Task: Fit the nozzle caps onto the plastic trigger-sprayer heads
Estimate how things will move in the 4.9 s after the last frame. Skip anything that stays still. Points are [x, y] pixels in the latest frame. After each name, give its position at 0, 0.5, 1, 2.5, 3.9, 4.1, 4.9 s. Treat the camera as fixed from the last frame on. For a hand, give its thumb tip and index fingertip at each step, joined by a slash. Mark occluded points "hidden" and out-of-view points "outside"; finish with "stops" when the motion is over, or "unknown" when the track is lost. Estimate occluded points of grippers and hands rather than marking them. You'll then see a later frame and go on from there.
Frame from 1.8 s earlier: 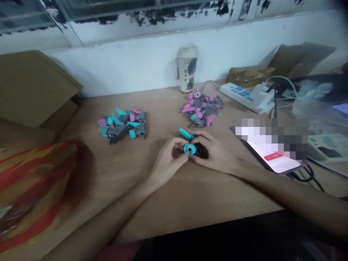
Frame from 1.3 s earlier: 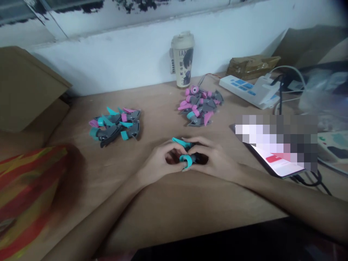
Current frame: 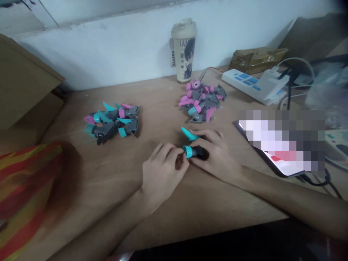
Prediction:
teal and grey trigger-sprayer head: [193, 146] [193, 145] [192, 145] [192, 147] [209, 97] [205, 92] [209, 95]
small white sealing washer: hidden [174, 140] [187, 149] hidden [204, 100] [204, 94] hidden
left hand: [181, 156]/[182, 157] [170, 140]/[170, 145] [184, 150]/[183, 152] [184, 159]/[185, 158] [185, 155]/[186, 157] [187, 157]/[188, 158] [188, 164]/[186, 166]
right hand: [191, 154]/[191, 150] [187, 159]/[192, 149] [187, 160]/[189, 149] [191, 159]/[190, 152] [202, 109]/[203, 98] [201, 91]/[202, 90] [122, 147]/[124, 132]

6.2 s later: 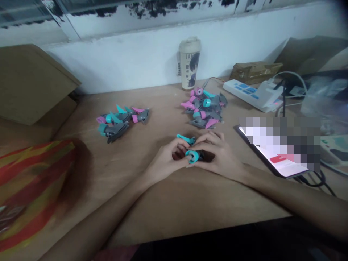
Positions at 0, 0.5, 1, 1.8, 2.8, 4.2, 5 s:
teal and grey trigger-sprayer head: [192, 150] [192, 154] [193, 155] [202, 154] [195, 148] [198, 149] [209, 103]
left hand: [194, 159]/[191, 152] [194, 166]/[193, 157] [192, 167]/[193, 161] [189, 161]/[192, 164] [191, 153]/[186, 155] [189, 157]/[189, 158] [171, 138]/[178, 148]
right hand: [190, 163]/[191, 153] [190, 167]/[192, 159] [191, 168]/[195, 163] [196, 160]/[202, 160] [190, 162]/[195, 154] [191, 160]/[195, 154] [203, 108]/[206, 100]

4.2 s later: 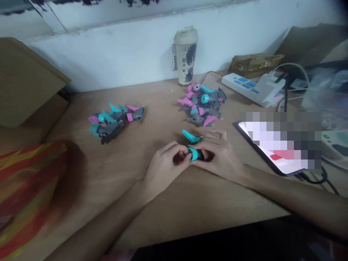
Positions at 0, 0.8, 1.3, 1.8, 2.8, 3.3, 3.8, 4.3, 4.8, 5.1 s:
teal and grey trigger-sprayer head: [196, 148] [207, 98] [213, 95] stops
pink and grey trigger-sprayer head: [136, 114] [136, 114] [136, 114] [136, 115] [191, 151] [195, 153] [196, 150] [199, 149] [197, 149] [197, 146]
small white sealing washer: hidden hidden hidden hidden [190, 159] hidden hidden hidden [186, 147] [190, 151]
left hand: [187, 156]/[187, 158] [167, 138]/[175, 147] [173, 144]/[178, 153] [180, 149]/[180, 158] [189, 164]/[191, 156] [192, 165]/[193, 158] [187, 163]/[194, 155] [187, 158]/[191, 158] [179, 148]/[181, 149] [184, 149]/[186, 154]
right hand: [189, 160]/[193, 154] [201, 104]/[204, 95] [160, 112]/[166, 107] [128, 125]/[132, 117] [193, 165]/[190, 156] [193, 165]/[192, 158] [195, 161]/[194, 155] [196, 159]/[196, 154] [192, 163]/[196, 153] [193, 162]/[194, 151]

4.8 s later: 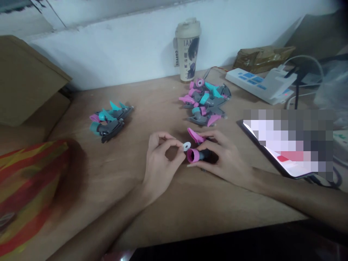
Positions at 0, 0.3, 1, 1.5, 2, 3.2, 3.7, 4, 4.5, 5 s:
pink and grey trigger-sprayer head: [198, 149] [199, 147] [198, 149] [200, 148] [199, 150] hidden [178, 119] stops
teal and grey trigger-sprayer head: [111, 128] [111, 128] [111, 128] [111, 128] [111, 128] [111, 128] [112, 126] [113, 113] [194, 135] [190, 147]
small white sealing washer: [186, 146] [191, 152] [194, 155] hidden hidden hidden hidden hidden hidden hidden
left hand: [179, 147]/[182, 149] [185, 149]/[186, 154] [189, 160]/[192, 155] [190, 160]/[192, 159] [193, 158]/[194, 158] [177, 151]/[180, 151] [180, 156]/[182, 147] [180, 154]/[181, 148] [179, 147]/[179, 149] [189, 157]/[186, 149]
right hand: [193, 164]/[197, 153] [194, 163]/[195, 151] [196, 164]/[196, 153] [198, 163]/[197, 152] [195, 164]/[196, 154] [144, 125]/[144, 115] [92, 139]/[105, 131] [103, 126]/[117, 119] [190, 145]/[189, 141] [189, 157]/[186, 150]

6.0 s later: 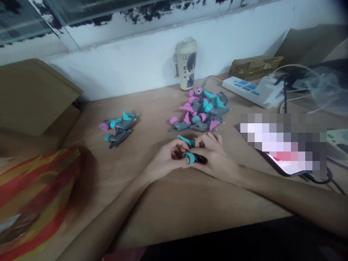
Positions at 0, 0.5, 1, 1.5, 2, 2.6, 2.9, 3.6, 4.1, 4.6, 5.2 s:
teal and grey trigger-sprayer head: [190, 152] [191, 152] [192, 146] [193, 147] [194, 148] [193, 145] [193, 146] [194, 145] [193, 151] [180, 149] [181, 150]
left hand: [191, 161]/[189, 153] [192, 161]/[188, 154] [192, 155]/[188, 150] [188, 161]/[191, 154] [189, 158]/[193, 152] [185, 153]/[191, 152] [184, 154]/[192, 152] [188, 160]/[191, 149] [193, 161]/[190, 136] [188, 156]/[186, 150] [192, 159]/[188, 153]
right hand: [188, 161]/[188, 154] [189, 163]/[189, 156] [190, 157]/[190, 152] [192, 157]/[189, 150] [191, 156]/[192, 153] [190, 157]/[193, 153] [190, 156]/[192, 154] [194, 154]/[190, 148] [191, 165]/[188, 153] [196, 157]/[190, 149] [194, 160]/[192, 153]

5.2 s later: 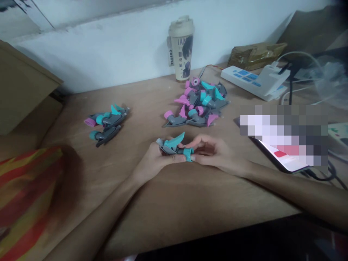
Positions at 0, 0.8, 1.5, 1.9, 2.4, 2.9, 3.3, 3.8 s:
teal and grey trigger-sprayer head: [176, 148] [179, 149] [187, 153] [172, 143] stops
small white sealing washer: hidden hidden hidden [192, 139] [191, 145] [190, 148] [188, 146] hidden
left hand: [188, 159]/[184, 151] [191, 158]/[186, 149] [191, 157]/[188, 148] [183, 150]/[181, 141] [181, 150]/[181, 141] [183, 150]/[181, 141] [181, 149]/[179, 141] [183, 150]/[182, 140]
right hand: [191, 160]/[188, 152] [193, 159]/[192, 150] [196, 153]/[194, 151] [196, 141]/[194, 143] [198, 145]/[195, 144] [195, 148]/[197, 148] [196, 150]/[190, 148] [194, 151]/[190, 148]

